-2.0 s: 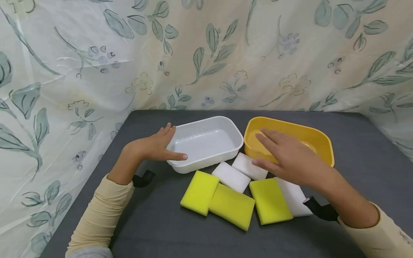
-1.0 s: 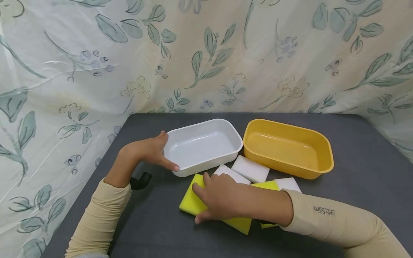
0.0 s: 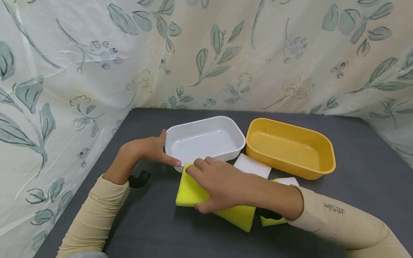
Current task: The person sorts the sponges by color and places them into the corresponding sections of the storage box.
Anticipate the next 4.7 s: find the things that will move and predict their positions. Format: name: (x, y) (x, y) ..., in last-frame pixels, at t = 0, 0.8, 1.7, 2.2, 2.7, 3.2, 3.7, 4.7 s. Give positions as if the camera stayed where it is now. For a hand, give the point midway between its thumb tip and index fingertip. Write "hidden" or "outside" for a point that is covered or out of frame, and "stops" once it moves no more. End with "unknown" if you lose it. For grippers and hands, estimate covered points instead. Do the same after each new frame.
yellow sponge with green scouring side: (193, 186) (197, 161) (193, 158) (191, 159) (189, 158) (189, 159) (189, 153) (185, 151)
right hand: (192, 190) (196, 164) (194, 158) (192, 158) (191, 158) (192, 158) (193, 160) (187, 160)

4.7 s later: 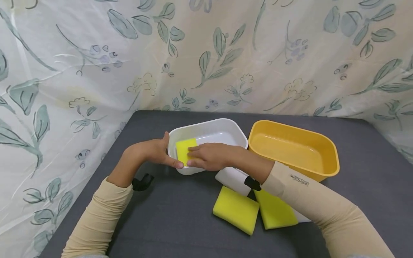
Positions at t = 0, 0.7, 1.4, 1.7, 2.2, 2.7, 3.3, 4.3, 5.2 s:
yellow sponge with green scouring side: (236, 210) (236, 210) (234, 211) (233, 213) (230, 214) (226, 211) (225, 210) (219, 170) (219, 157)
right hand: (189, 161) (207, 200) (236, 234) (237, 229) (232, 222) (235, 223) (236, 224) (226, 177) (222, 163)

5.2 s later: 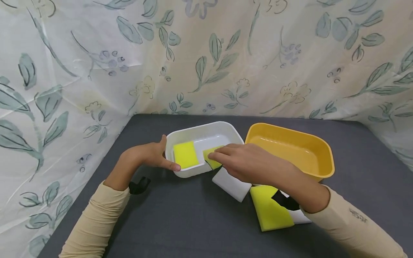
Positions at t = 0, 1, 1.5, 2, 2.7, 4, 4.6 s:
yellow sponge with green scouring side: (216, 158) (212, 157) (210, 156) (212, 158) (210, 155) (209, 152) (205, 150)
right hand: (218, 164) (217, 164) (214, 157) (215, 157) (212, 155) (210, 165) (207, 169)

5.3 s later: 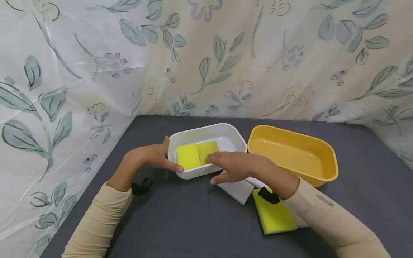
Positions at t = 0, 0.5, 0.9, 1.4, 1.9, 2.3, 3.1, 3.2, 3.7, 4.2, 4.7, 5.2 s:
yellow sponge with green scouring side: (275, 213) (275, 213) (275, 213) (270, 217) (268, 217) (268, 217) (266, 211) (264, 207) (249, 184) (243, 171) (240, 165) (241, 164)
right hand: (210, 172) (222, 180) (240, 201) (258, 221) (263, 223) (264, 221) (261, 213) (258, 209) (245, 184) (239, 171) stops

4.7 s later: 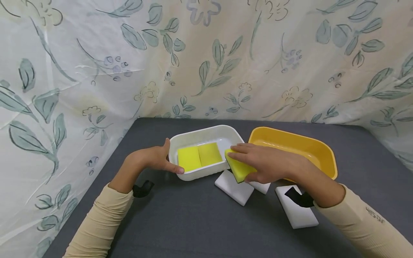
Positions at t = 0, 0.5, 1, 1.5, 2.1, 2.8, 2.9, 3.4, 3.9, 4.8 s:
yellow sponge with green scouring side: (241, 165) (241, 163) (239, 160) (237, 159) (235, 156) stops
right hand: (238, 169) (239, 169) (238, 168) (238, 167) (238, 166) (235, 162) (235, 162) (234, 161) (234, 160) (235, 164)

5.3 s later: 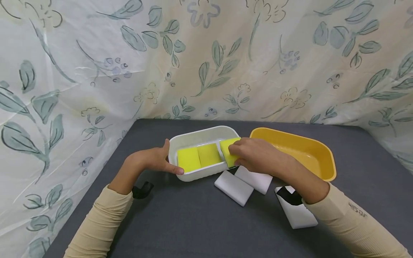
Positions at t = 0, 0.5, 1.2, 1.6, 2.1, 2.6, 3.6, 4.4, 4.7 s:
yellow sponge with green scouring side: (209, 155) (209, 155) (209, 155) (209, 155) (206, 149) (202, 146) (202, 142) (202, 149) (203, 152)
yellow sponge with green scouring side: (232, 152) (230, 151) (225, 151) (222, 151) (218, 145) (211, 142) (211, 142) (211, 142) hidden
left hand: (176, 156) (176, 156) (176, 156) (176, 156) (176, 154) (176, 154) (199, 159) (200, 179) (200, 180)
right hand: (236, 164) (235, 161) (233, 158) (233, 157) (230, 161) (211, 149) (204, 151) (203, 161) (208, 152)

